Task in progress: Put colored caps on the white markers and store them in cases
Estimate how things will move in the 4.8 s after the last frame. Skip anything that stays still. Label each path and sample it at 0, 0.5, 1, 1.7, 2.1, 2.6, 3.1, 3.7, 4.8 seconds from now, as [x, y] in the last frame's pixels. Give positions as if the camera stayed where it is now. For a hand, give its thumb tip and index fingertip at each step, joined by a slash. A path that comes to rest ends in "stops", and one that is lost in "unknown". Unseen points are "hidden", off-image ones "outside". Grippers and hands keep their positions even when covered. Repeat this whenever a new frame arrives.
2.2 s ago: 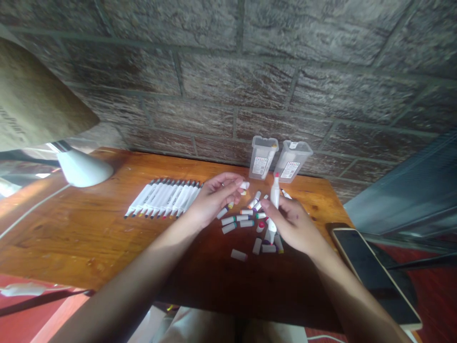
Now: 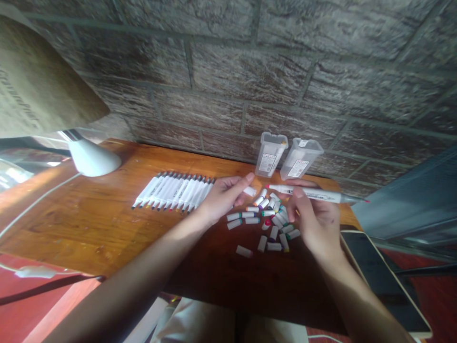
white marker with pink tips: [311, 193] [294, 205] [310, 205] [290, 211] [310, 203] [302, 212] [316, 211] [316, 210] [325, 219]
white cap with pink end: [249, 191] [249, 191] [241, 184] [249, 193] [242, 188] [250, 197] [247, 194] [248, 198] [257, 201]
left hand: [254, 176]/[242, 201] [256, 176]/[245, 202] [245, 168]/[234, 195] [254, 178]/[240, 202] [245, 171]/[236, 196] [255, 181]/[245, 202] [249, 178]/[244, 199] [250, 181]/[246, 200] [257, 192]/[255, 197]
right hand: [294, 189]/[285, 186] [272, 204]/[269, 195] [284, 201]/[280, 202] [269, 212]/[266, 200] [286, 201]/[282, 200] [274, 211]/[270, 202] [281, 210]/[280, 213] [284, 207]/[280, 209] [291, 213]/[288, 207]

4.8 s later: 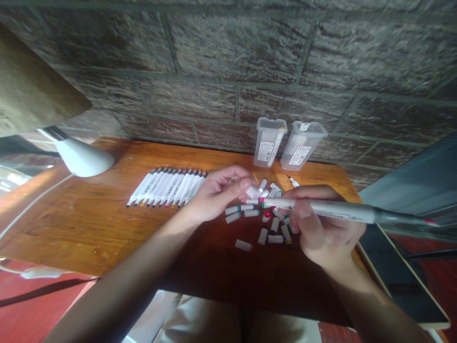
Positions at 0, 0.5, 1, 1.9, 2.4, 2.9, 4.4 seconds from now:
white marker with pink tips: [330, 210] [317, 213] [335, 212] [315, 172] [303, 174] [305, 176] [301, 192]
white cap with pink end: [253, 192] [255, 192] [250, 187] [252, 181] [249, 170] [249, 178] [242, 165]
left hand: [251, 183]/[251, 188] [253, 185]/[255, 187] [248, 180]/[250, 181] [255, 192]/[249, 179] [245, 172]/[244, 165] [245, 177]/[255, 165] [239, 165]/[240, 158]
right hand: [290, 204]/[286, 198] [279, 206]/[277, 199] [289, 204]/[288, 199] [319, 158]/[308, 178] [298, 167]/[293, 179] [304, 170]/[289, 183] [286, 183]/[291, 203]

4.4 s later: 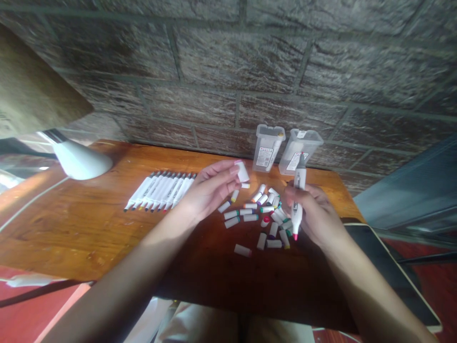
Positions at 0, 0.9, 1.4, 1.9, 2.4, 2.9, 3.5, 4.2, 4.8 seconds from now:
white marker with pink tips: [298, 198] [296, 184] [303, 181] [297, 181] [305, 178] [305, 179] [299, 192] [301, 188] [326, 170]
white cap with pink end: [242, 171] [260, 194] [229, 163] [256, 186] [256, 225] [253, 232] stops
left hand: [239, 171]/[240, 164] [256, 202]/[262, 195] [232, 165]/[224, 154] [258, 195]/[254, 183] [257, 233]/[262, 230] [253, 236]/[258, 228] [244, 260]/[239, 254] [232, 255]/[244, 254] [248, 259]/[256, 254]
right hand: [284, 189]/[289, 208] [292, 174]/[288, 176] [298, 173]/[291, 165] [292, 186]/[289, 172] [300, 177]/[301, 173] [299, 176]/[299, 173] [291, 192]/[291, 188] [293, 188]/[292, 183] [321, 165]/[326, 173]

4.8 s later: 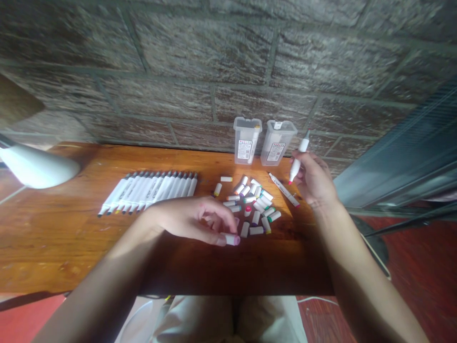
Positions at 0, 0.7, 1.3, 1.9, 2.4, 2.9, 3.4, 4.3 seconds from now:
white marker with pink tips: [298, 158] [262, 203] [246, 217] [246, 201] [239, 202] [244, 197] [223, 172] [222, 162]
white cap with pink end: [236, 222] [236, 222] [236, 222] [236, 222] [236, 222] [236, 222] [236, 220] [255, 176]
white cap with pink end: [231, 239] [221, 183] [224, 173] [230, 177] [226, 178] [234, 170] [207, 150] [194, 148]
left hand: [228, 247]/[237, 242] [224, 195]/[225, 188] [224, 172]/[224, 164] [227, 176]/[229, 165] [225, 177]/[227, 166] [234, 185]/[235, 157] [208, 159]/[205, 143] [203, 157]/[190, 141]
right hand: [293, 154]/[298, 161] [258, 221]/[249, 206] [243, 226]/[230, 216] [239, 199]/[241, 214] [234, 195]/[224, 206] [239, 188]/[230, 196] [233, 226]/[227, 223] [252, 180]/[252, 169]

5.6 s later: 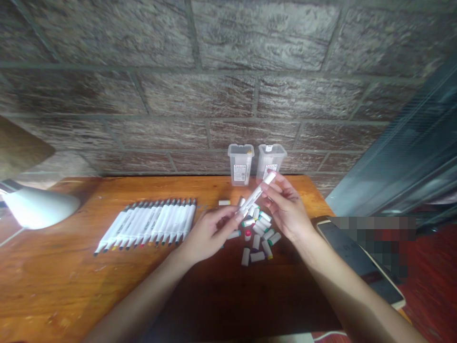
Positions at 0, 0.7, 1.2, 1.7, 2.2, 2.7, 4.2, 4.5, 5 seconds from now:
white marker with pink tips: [256, 194] [255, 199] [256, 204] [260, 207] [265, 209] [269, 205] [253, 197] [251, 197] [255, 199]
white cap with pink end: [270, 177] [274, 178] [276, 185] [280, 188] [284, 192] [287, 189] [274, 182] [272, 183] [269, 177]
white cap with pink end: [242, 211] [235, 219] [235, 222] [240, 224] [246, 225] [250, 222] [232, 213] [229, 212] [241, 220]
left hand: [240, 220]/[244, 220] [241, 224]/[239, 221] [243, 226]/[235, 227] [246, 229]/[238, 228] [239, 221]/[233, 229] [244, 229]/[246, 226] [238, 218]/[237, 213] [237, 216]/[233, 211] [246, 230]/[244, 221]
right hand: [263, 188]/[268, 175] [286, 173]/[249, 191] [290, 175]/[261, 201] [295, 176]/[274, 204] [295, 178]/[282, 206] [299, 176]/[283, 204] [282, 174]/[272, 179] [279, 176]/[269, 177] [257, 196]/[278, 168]

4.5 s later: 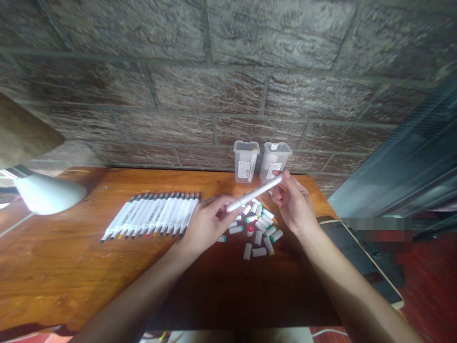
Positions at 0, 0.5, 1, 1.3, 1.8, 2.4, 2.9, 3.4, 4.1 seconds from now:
white marker with pink tips: [256, 192] [260, 194] [279, 195] [285, 202] [284, 209] [275, 197] [270, 194] [261, 190] [247, 190]
white cap with pink end: [278, 179] [275, 173] [287, 171] [296, 180] [297, 189] [294, 176] [291, 179] [284, 176] [273, 196]
white cap with pink end: [233, 206] [245, 214] [271, 217] [273, 223] [272, 227] [258, 217] [251, 208] [238, 203] [222, 184]
left hand: [241, 210]/[237, 206] [249, 224]/[247, 216] [249, 228]/[251, 220] [248, 226]/[250, 219] [246, 223]/[249, 218] [244, 220]/[247, 214] [243, 217]/[248, 211] [240, 211]/[239, 204] [214, 184]/[214, 175]
right hand: [285, 172]/[274, 174] [263, 191]/[284, 165] [288, 177]/[277, 180] [316, 167]/[295, 199] [303, 174]/[298, 206] [291, 168]/[280, 186] [285, 175]/[266, 183] [270, 182]/[269, 181] [255, 201]/[258, 191]

